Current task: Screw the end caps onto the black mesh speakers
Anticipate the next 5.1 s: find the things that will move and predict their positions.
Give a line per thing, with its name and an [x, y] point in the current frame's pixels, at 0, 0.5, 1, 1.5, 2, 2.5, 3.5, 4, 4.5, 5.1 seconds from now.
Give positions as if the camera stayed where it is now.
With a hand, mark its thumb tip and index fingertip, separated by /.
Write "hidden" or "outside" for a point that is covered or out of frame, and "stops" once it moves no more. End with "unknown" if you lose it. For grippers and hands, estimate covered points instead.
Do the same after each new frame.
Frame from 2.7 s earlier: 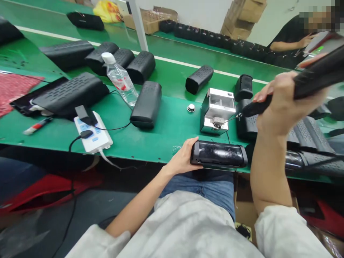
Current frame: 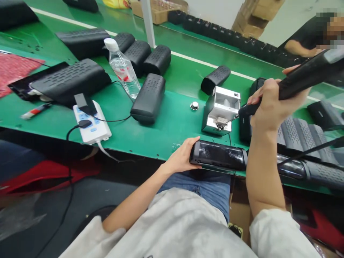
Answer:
black electric screwdriver: [290, 85] [315, 102] [309, 130] [304, 159] [331, 157] [313, 71] outside outside outside [298, 72]
black mesh speaker: [219, 156] [220, 155] [219, 155] [207, 154] [213, 154] [217, 156] stops
left hand: [202, 168]/[201, 137] [201, 167]/[200, 137] [202, 167]/[199, 136] [197, 160]/[195, 136] [198, 161]/[196, 136] [197, 165]/[198, 136] [200, 165]/[198, 135] stops
right hand: [268, 85]/[286, 75] [284, 93]/[305, 79] unknown

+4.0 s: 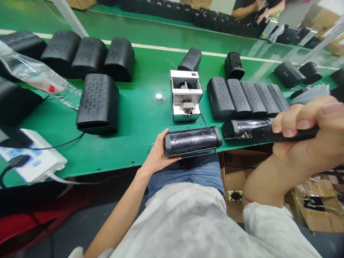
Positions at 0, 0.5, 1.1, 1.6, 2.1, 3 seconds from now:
black electric screwdriver: [306, 128] [280, 40] [224, 34] [268, 96] [275, 106] [287, 125]
right hand: [320, 104]/[335, 112] [259, 21]/[281, 14] [192, 42]/[208, 40] [251, 60]/[259, 69] unknown

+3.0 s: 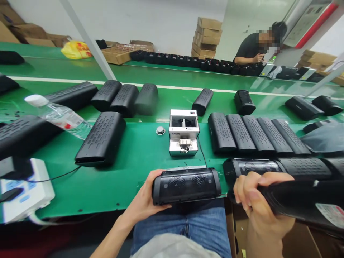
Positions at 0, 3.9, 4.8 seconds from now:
black electric screwdriver: [298, 201] [266, 134] [205, 106]
left hand: [168, 202]/[162, 173] [174, 205]/[165, 169] [176, 212]/[164, 167]
right hand: [249, 187]/[264, 187] [237, 124]/[273, 98] [186, 104]/[195, 99]

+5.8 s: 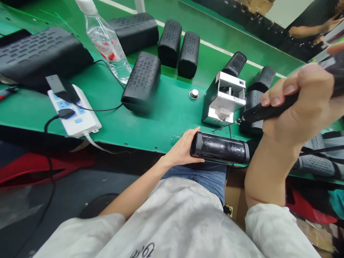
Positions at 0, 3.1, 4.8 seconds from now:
black mesh speaker: [220, 148] [210, 148] [210, 148]
left hand: [204, 163]/[201, 127] [199, 155]/[194, 128] [208, 171]/[205, 134]

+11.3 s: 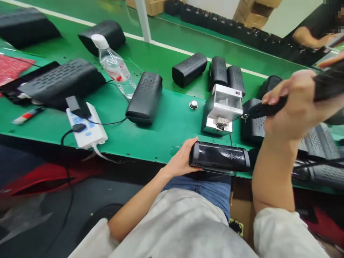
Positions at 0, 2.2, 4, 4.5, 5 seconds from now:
black electric screwdriver: [309, 92] hidden hidden hidden [206, 171]
left hand: [201, 170]/[197, 137] [205, 172]/[197, 136] [186, 184]/[189, 183] [185, 185]/[182, 187] [183, 185]/[184, 187]

